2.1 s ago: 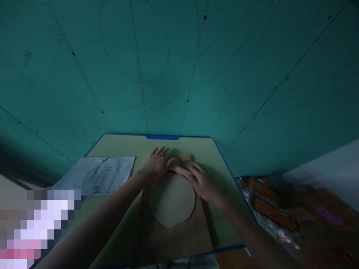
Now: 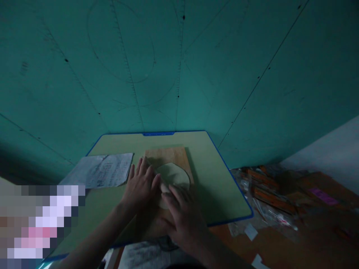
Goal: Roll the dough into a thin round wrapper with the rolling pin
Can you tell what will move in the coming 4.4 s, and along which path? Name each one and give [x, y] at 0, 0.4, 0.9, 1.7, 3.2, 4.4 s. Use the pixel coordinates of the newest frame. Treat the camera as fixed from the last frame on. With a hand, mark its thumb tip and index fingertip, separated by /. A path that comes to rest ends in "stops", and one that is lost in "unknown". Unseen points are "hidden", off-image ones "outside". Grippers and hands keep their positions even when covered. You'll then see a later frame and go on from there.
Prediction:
wooden rolling pin: [161, 186] [168, 167] [168, 181] [168, 176] [164, 187] [167, 178]
left hand: [159, 176]/[155, 168] [159, 161]/[156, 157] [161, 203]/[158, 180] [157, 190]/[154, 170] [159, 196]/[156, 177] [160, 169]/[152, 156]
right hand: [163, 212]/[162, 192] [180, 163]/[178, 159] [182, 190]/[180, 171] [179, 184]/[177, 166] [172, 188]/[174, 171] [177, 165]/[176, 156]

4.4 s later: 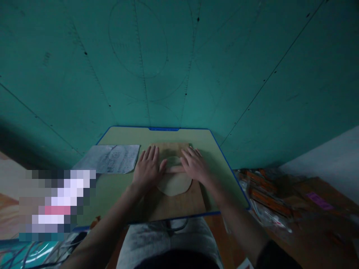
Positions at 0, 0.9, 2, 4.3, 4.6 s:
wooden rolling pin: [172, 170] [170, 186] [172, 161] hidden [114, 177]
left hand: [165, 160]/[158, 148] [160, 201]/[160, 181] [166, 150]/[163, 149] unknown
right hand: [181, 158]/[181, 151] [187, 196]/[183, 179] [184, 148]/[183, 150] [176, 220]/[171, 189] [181, 174]/[182, 158]

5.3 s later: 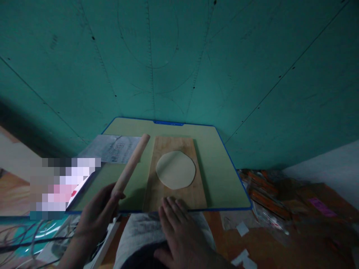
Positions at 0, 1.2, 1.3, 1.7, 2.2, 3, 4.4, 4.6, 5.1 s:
wooden rolling pin: [127, 173] [138, 164] [140, 166] stops
left hand: [123, 193]/[120, 190] [144, 166]/[143, 159] [158, 159]/[157, 156] [169, 155]/[164, 156] [168, 154]/[167, 154] [170, 152]/[171, 153] [168, 154]/[167, 157] [167, 154]/[167, 157] [166, 155]/[165, 160]
right hand: [153, 252]/[157, 208] [187, 165]/[189, 165] [187, 163]/[189, 164] [188, 161]/[187, 159] [189, 157]/[186, 158] [180, 152]/[177, 148] [176, 152]/[176, 154] [176, 151]/[176, 154] [176, 152]/[178, 156]

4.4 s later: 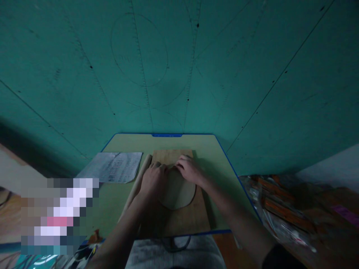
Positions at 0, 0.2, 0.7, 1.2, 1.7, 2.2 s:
left hand: [167, 169]/[166, 172] [166, 169]/[166, 172] [165, 171]/[164, 175] [166, 170]/[165, 172] [179, 187]/[179, 171] [134, 187]/[130, 179]
right hand: [176, 166]/[175, 168] [175, 165]/[175, 168] [175, 166]/[177, 170] [176, 166]/[176, 168] [177, 177]/[174, 165] [176, 184]/[173, 168]

